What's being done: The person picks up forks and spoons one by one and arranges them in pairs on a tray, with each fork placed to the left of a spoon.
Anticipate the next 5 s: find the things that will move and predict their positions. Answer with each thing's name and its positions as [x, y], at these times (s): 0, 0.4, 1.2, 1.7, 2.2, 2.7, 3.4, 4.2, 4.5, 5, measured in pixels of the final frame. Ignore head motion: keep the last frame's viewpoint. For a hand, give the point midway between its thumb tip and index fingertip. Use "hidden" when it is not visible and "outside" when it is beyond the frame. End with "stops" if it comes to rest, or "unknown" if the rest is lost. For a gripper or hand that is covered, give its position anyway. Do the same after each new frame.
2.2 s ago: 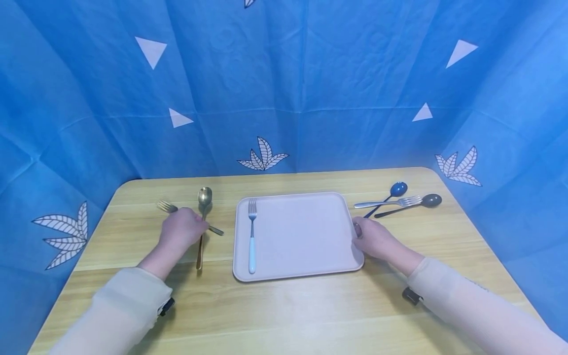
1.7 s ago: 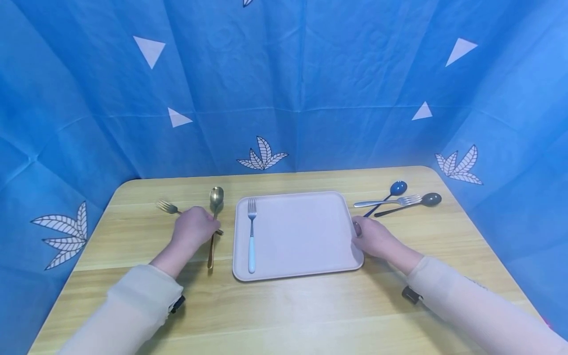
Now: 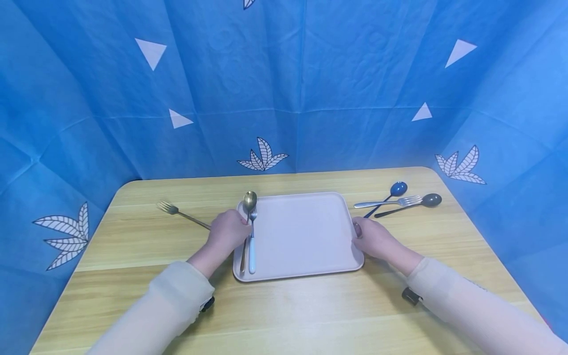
gold spoon: [247, 233] [251, 232] [259, 231] [262, 232] stops
left hand: [241, 231] [246, 231] [255, 231] [256, 232] [256, 233] [256, 234] [257, 236] [257, 234] [257, 233] [256, 230]

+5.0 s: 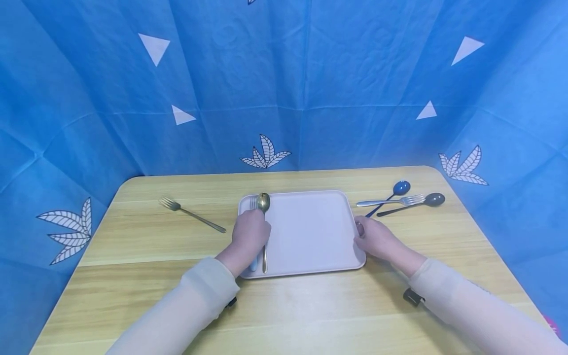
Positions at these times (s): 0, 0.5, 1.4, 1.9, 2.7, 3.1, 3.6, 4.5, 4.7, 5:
left hand: [258, 228] [255, 221] [222, 212] [200, 213] [181, 214] [179, 215] [179, 214] [182, 217] [184, 220] [186, 216]

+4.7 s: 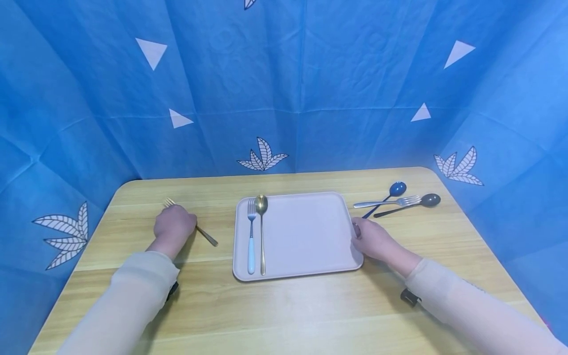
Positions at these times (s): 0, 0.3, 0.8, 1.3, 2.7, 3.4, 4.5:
gold fork: [190, 222] [193, 224] [197, 228] [201, 231] [219, 235] [235, 236] [264, 236]
left hand: [181, 222] [184, 219] [191, 225] [196, 227] [211, 230] [230, 229] [257, 231]

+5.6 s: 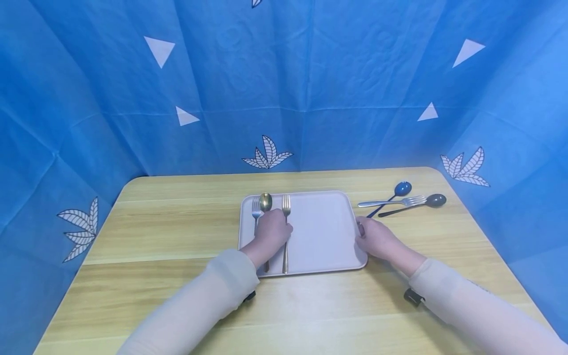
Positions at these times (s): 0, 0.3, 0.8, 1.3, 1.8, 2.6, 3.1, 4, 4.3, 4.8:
left hand: [281, 230] [283, 229] [285, 227] [287, 227] [286, 227] [284, 226] [271, 221] [238, 228] [234, 229] [234, 234]

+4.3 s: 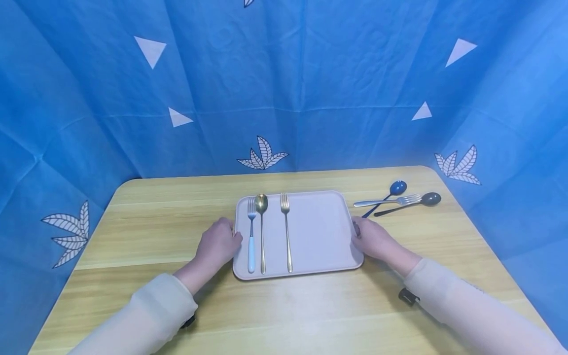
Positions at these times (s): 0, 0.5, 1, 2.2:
right hand: [350, 235] [350, 233] [350, 231] [378, 209]

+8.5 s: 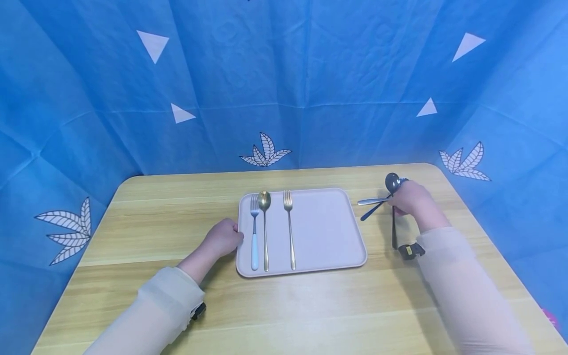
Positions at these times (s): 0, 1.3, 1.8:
black spoon: [394, 211] [360, 215] [347, 218]
right hand: [389, 204] [357, 206] [344, 210]

